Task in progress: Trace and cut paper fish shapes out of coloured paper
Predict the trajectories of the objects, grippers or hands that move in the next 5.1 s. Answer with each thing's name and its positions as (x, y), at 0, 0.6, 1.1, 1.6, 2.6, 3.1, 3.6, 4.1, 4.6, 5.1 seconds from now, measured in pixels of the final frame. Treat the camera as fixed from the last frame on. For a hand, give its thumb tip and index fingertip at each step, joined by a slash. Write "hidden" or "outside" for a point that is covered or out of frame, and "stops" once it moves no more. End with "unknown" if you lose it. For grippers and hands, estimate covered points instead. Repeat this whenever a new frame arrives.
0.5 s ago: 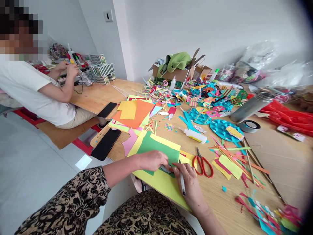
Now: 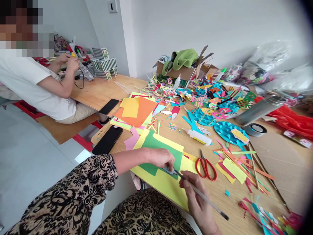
grey pen: (202, 195) (180, 180) (179, 179) (179, 180) (181, 180) (183, 178) (183, 180) (184, 180) (185, 178) (184, 188)
left hand: (164, 165)/(170, 174) (163, 164)/(168, 172) (163, 165)/(166, 171) (163, 165)/(167, 172) (163, 165)/(168, 173) (165, 168)/(167, 172) (165, 168)/(169, 173) (165, 168)/(169, 174) (165, 168)/(170, 173) (168, 170)/(171, 175)
right hand: (185, 182)/(180, 176) (168, 174)/(166, 173) (167, 173)/(165, 172) (167, 174)/(165, 173) (170, 175)/(169, 176) (170, 174)/(169, 176) (170, 175)/(169, 177) (171, 175)/(170, 177) (172, 174)/(171, 176) (173, 180)/(170, 179)

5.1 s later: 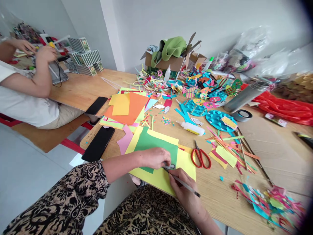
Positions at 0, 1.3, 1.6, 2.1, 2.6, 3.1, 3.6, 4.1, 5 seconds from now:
grey pen: (182, 182) (186, 185) (187, 185) (188, 185) (191, 185) stops
right hand: (171, 175)/(168, 175) (173, 176)/(171, 175) (174, 176)/(172, 175) (175, 176)/(174, 175) (176, 175)/(175, 176) (178, 175)/(177, 176) (178, 174)/(177, 175) (179, 173)/(177, 174) (178, 175)/(177, 177)

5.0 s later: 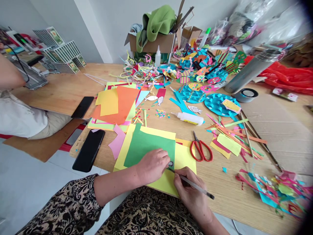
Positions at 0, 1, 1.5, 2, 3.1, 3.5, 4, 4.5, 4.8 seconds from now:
grey pen: (192, 184) (182, 176) (181, 172) (192, 173) (278, 134) (244, 127) (214, 120) (174, 131) (178, 131)
paper fish template: (170, 164) (170, 164) (162, 164) (168, 164) (246, 122) (207, 107) (197, 110) stops
left hand: (168, 164)/(166, 167) (144, 163)/(148, 163) (145, 167)/(147, 169) (145, 168)/(147, 170) (149, 173)/(147, 170) (150, 173)/(148, 170) (149, 171)/(147, 169) (144, 169)/(148, 169) (144, 169)/(148, 167)
right hand: (176, 174)/(175, 177) (173, 170)/(169, 162) (175, 168)/(169, 162) (184, 171)/(183, 167) (262, 128)/(260, 123) (217, 103)/(218, 101) (207, 117)/(204, 114) (175, 132)/(170, 132) (176, 135)/(170, 133)

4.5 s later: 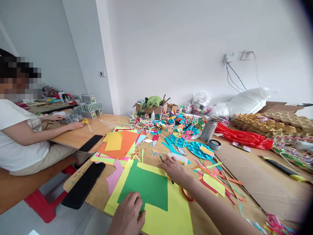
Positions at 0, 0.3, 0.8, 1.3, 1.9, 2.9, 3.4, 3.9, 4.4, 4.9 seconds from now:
grey pen: (166, 170) (170, 169) (175, 169) stops
green paper sheet: (146, 187) (146, 187) (146, 187) (146, 187) (136, 192) (145, 153) (148, 145) (150, 148) (152, 150) (153, 150)
red-handled scissors: (186, 193) (186, 193) (186, 193) (186, 193) (186, 193) (192, 186) (182, 160) (176, 180) stops
left hand: (138, 210)/(142, 209) (138, 208)/(142, 208) (139, 207)/(142, 209) (144, 210)/(142, 218) (135, 195)/(133, 188) (139, 156)/(136, 146) (143, 146)/(144, 142) (142, 147)/(145, 143) (142, 147)/(148, 145) (142, 148)/(149, 147)
right hand: (166, 168)/(162, 169) (167, 171)/(162, 169) (163, 210)/(166, 210) (164, 203)/(166, 209) (150, 222)/(155, 231) (196, 190)/(195, 192) (180, 163)/(180, 162) (168, 179)/(176, 187) (167, 181)/(176, 188) (167, 180)/(171, 190)

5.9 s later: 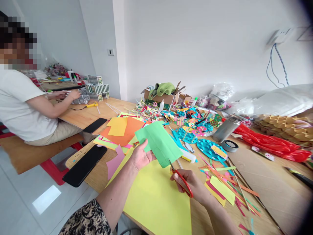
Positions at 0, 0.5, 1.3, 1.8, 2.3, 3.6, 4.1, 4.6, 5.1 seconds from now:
green paper sheet: (159, 144) (160, 142) (163, 145) (163, 146) (163, 147) (164, 148) (165, 150) stops
left hand: (148, 139)/(156, 139) (155, 146)/(155, 139) (157, 148)/(158, 140) (158, 149)/(159, 145) (160, 153)/(159, 147) (161, 157)/(159, 148) (163, 159)/(161, 150) stops

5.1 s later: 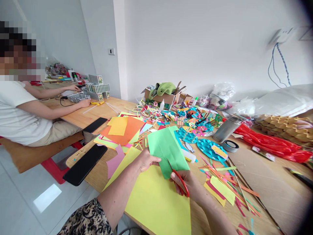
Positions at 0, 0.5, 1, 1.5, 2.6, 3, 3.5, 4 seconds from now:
green paper sheet: (167, 151) (167, 152) (167, 153) (167, 154) (166, 154) (167, 156) (168, 164) (169, 169)
red-handled scissors: (178, 178) (177, 179) (177, 179) (177, 179) (178, 176) (179, 180) (185, 186) (185, 188)
left hand: (164, 161)/(162, 150) (164, 162)/(163, 151) (165, 164)/(164, 151) (165, 165)/(165, 153) (166, 160)/(164, 151) (166, 161)/(163, 151) (167, 167)/(167, 154) (166, 170)/(169, 156)
right hand: (170, 172)/(175, 186) (168, 173)/(175, 187) (167, 174)/(177, 189) (167, 174)/(178, 188) (168, 172)/(173, 184) (171, 175)/(173, 187) (179, 180)/(180, 197) (180, 181)/(177, 197)

